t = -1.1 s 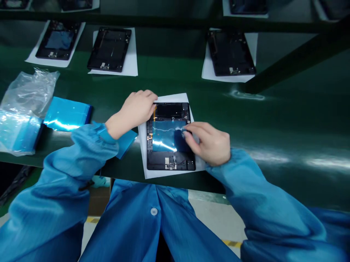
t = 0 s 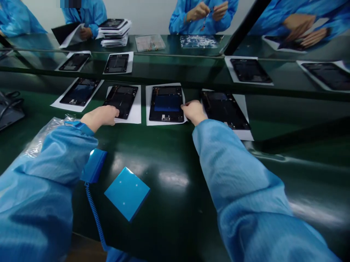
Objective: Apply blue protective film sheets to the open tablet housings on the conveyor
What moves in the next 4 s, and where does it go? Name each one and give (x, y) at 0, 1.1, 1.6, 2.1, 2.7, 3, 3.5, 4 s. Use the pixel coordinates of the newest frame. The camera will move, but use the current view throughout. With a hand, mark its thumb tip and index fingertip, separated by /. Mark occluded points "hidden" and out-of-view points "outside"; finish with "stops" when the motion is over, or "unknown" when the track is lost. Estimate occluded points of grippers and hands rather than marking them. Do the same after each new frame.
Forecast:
black tablet housing with white paper liner: (167, 103) (148, 130) stops
black tablet housing with white paper liner: (120, 101) (178, 156) (185, 191) (188, 188) (191, 185) stops
blue protective film sheet: (127, 193) (133, 185) (123, 177) (122, 181) (121, 190) (121, 200) (115, 198) (109, 144)
left hand: (112, 120)/(118, 117) (136, 199)/(135, 189) (127, 199)/(129, 185) (122, 205)/(128, 187) (125, 212)/(123, 208) (122, 213)/(124, 214) (118, 217)/(116, 223) (79, 155)/(79, 158)
right hand: (180, 104)/(182, 105) (203, 179)/(203, 187) (210, 233)/(207, 224) (207, 230)/(210, 216) (109, 226)/(119, 196) (111, 227)/(112, 209) (121, 222)/(117, 208) (90, 259)/(96, 250)

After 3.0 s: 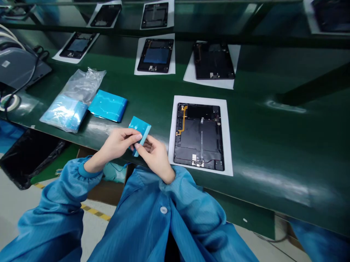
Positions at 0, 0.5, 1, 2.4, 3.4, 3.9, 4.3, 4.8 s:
blue protective film sheet: (139, 134) (133, 133) (131, 79) (195, 133) (200, 135) stops
left hand: (141, 137)/(142, 141) (139, 138)/(137, 144) (111, 76)/(109, 86) (187, 131)/(190, 122) (172, 140)/(172, 140) stops
right hand: (133, 145)/(132, 137) (140, 145)/(136, 140) (115, 176)/(118, 173) (201, 137)/(198, 139) (213, 136)/(216, 135) stops

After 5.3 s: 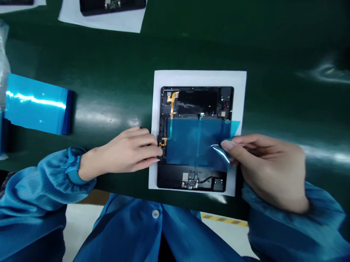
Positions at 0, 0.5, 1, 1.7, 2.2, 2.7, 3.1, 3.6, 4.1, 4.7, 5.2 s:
black tablet housing with white paper liner: (195, 138) (195, 138) (195, 138) (195, 138) (195, 138) (195, 138) (195, 138) (195, 138) (195, 138) (195, 138) (197, 96)
blue protective film sheet: (199, 142) (198, 142) (198, 142) (198, 143) (209, 145) (203, 148) (203, 148) (203, 148) (203, 148) (203, 148) (201, 100)
left hand: (158, 158)/(159, 156) (158, 158)/(159, 156) (158, 158)/(159, 156) (162, 153)/(165, 146) (189, 149)/(214, 142) (172, 166)/(178, 103) (171, 165)/(178, 103) (170, 163)/(181, 103) (172, 164)/(179, 103) (194, 83)/(192, 74) outside
right hand: (217, 144)/(223, 141) (216, 144)/(221, 142) (216, 144)/(221, 143) (218, 144)/(222, 138) (241, 145)/(235, 143) (179, 163)/(176, 136) (184, 170)/(184, 148) (218, 179)/(212, 165) (217, 185)/(211, 169) (194, 168)/(192, 156) (240, 104)/(230, 113)

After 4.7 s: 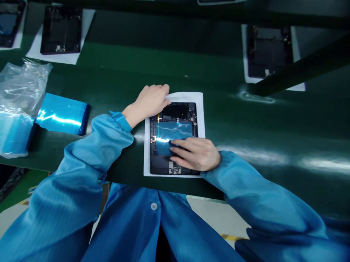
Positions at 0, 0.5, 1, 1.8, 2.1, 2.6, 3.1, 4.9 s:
black tablet housing with white paper liner: (174, 138) (168, 108) (162, 90) (145, 36) stops
black tablet housing with white paper liner: (62, 30) (62, 30) (44, 27) (102, 60) (132, 95) (170, 139) stops
blue protective film sheet: (174, 138) (165, 108) (159, 86) (145, 37) stops
blue protective film sheet: hidden hidden hidden hidden (66, 112) (65, 115) (70, 121) (89, 142)
left hand: (167, 101)/(166, 96) (147, 54)/(146, 54) (76, 55)/(69, 48) (105, 98)/(104, 94) (87, 122)/(72, 116) (78, 120)/(73, 122) (71, 126)/(69, 129) (91, 144)/(85, 153)
right hand: (172, 155)/(170, 148) (189, 110)/(190, 117) unknown

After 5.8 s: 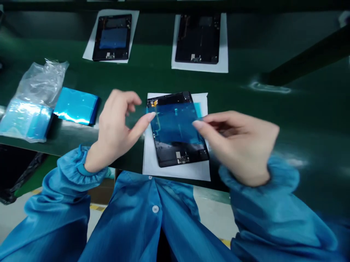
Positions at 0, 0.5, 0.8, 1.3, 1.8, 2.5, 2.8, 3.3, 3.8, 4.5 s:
blue protective film sheet: (176, 122) (180, 127) (180, 129) (181, 130) (180, 130) (188, 126) (182, 130) (181, 131) (180, 131) (178, 131)
left hand: (155, 118)/(144, 113) (154, 148)/(150, 142) (152, 149)/(153, 142) stops
right hand: (194, 121)/(196, 121) (187, 127)/(197, 127) (190, 130)/(196, 130) (191, 130)/(196, 130) (191, 132)/(195, 130) (196, 128)/(204, 127) (192, 131)/(196, 129) (191, 131)/(196, 129) (191, 130)/(195, 130) (187, 130)/(193, 130)

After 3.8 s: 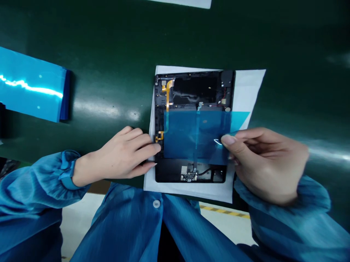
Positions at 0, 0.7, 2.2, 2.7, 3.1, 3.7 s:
blue protective film sheet: (200, 136) (196, 136) (191, 138) stops
left hand: (154, 161)/(157, 149) (154, 161)/(156, 150) (161, 158)/(167, 91) (161, 157)/(166, 91) (160, 160)/(167, 89) (163, 158)/(166, 90)
right hand: (217, 137)/(224, 136) (213, 137)/(222, 137) (170, 148)/(166, 123) (172, 175)/(171, 150) (210, 172)/(205, 156) (176, 176)/(171, 158)

